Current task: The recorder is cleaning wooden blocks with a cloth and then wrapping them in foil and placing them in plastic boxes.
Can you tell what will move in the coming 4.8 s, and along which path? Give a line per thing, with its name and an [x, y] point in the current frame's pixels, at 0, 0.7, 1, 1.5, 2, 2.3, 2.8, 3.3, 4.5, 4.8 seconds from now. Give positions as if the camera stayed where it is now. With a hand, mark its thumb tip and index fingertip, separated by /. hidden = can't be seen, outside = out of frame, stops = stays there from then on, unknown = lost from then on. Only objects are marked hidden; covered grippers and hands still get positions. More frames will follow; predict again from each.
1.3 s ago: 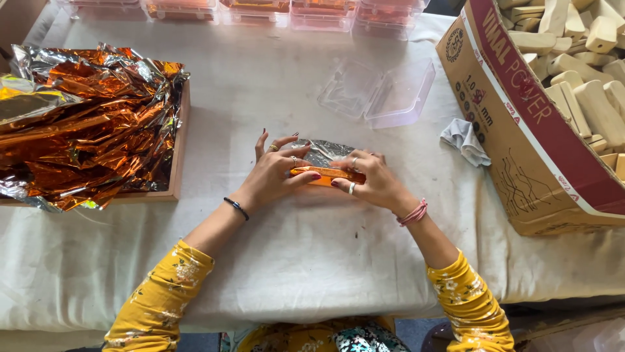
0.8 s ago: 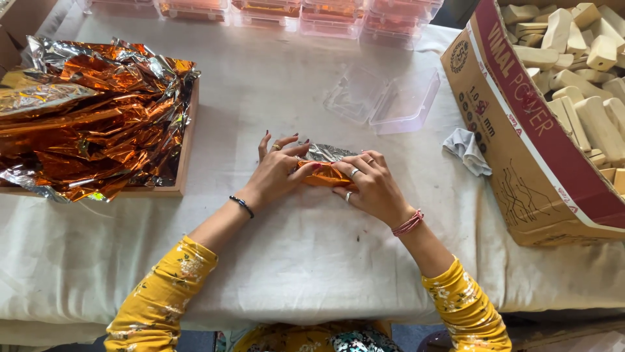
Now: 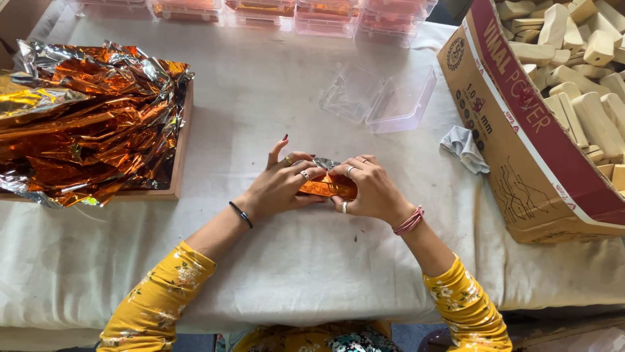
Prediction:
block wrapped in orange foil: [330, 183] [336, 184] [337, 182] [337, 183] [338, 183] [335, 181] [332, 183] [333, 183] [457, 91] [380, 144]
clear plastic box with hinged lid: [380, 98] [380, 98] [380, 98] [380, 98] [380, 98] [380, 98] [380, 98] [380, 98] [390, 119] [363, 132]
left hand: [320, 201]/[323, 172] [319, 200]/[322, 175] [321, 200]/[323, 173] [322, 198]/[323, 174] [323, 197]/[322, 171] [323, 196]/[321, 169] [308, 164]/[306, 161] [314, 180]/[310, 175] [389, 163]/[375, 146] [342, 190]/[335, 181]
right hand: [337, 197]/[334, 172] [347, 172]/[352, 163] [352, 164]/[350, 161] [349, 166]/[349, 165] [352, 174]/[350, 174] [347, 198]/[349, 173] [346, 198]/[349, 176] [349, 199]/[351, 175] [455, 117]/[463, 105] [396, 151]/[401, 135]

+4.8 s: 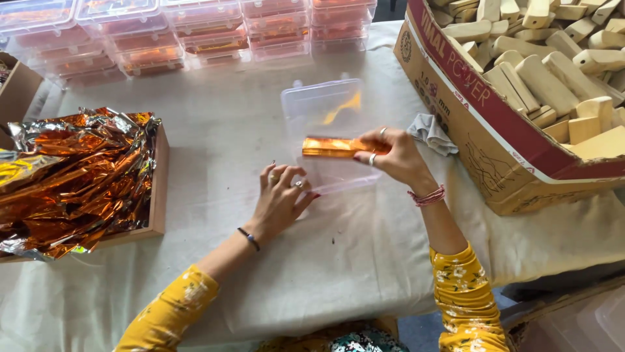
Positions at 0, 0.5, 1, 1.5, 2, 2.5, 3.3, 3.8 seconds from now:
block wrapped in orange foil: [342, 148] [332, 176] [332, 179] [331, 175] [331, 176] [333, 175] stops
clear plastic box with hinged lid: [328, 139] [324, 148] [327, 151] [327, 151] [328, 151] [331, 149] [333, 148] [337, 173]
left hand: [316, 195]/[309, 189] [306, 202]/[299, 188] [305, 203]/[301, 191] [308, 204]/[299, 175] [311, 206]/[304, 173] [312, 205]/[306, 178] [312, 204]/[306, 179] [314, 207]/[317, 174]
right hand: [359, 152]/[363, 136] [346, 173]/[344, 167] [347, 171]/[344, 168] [349, 172]/[347, 169] [345, 168]/[346, 157] [372, 154]/[381, 128] [384, 131]/[375, 126] [357, 164]/[372, 172]

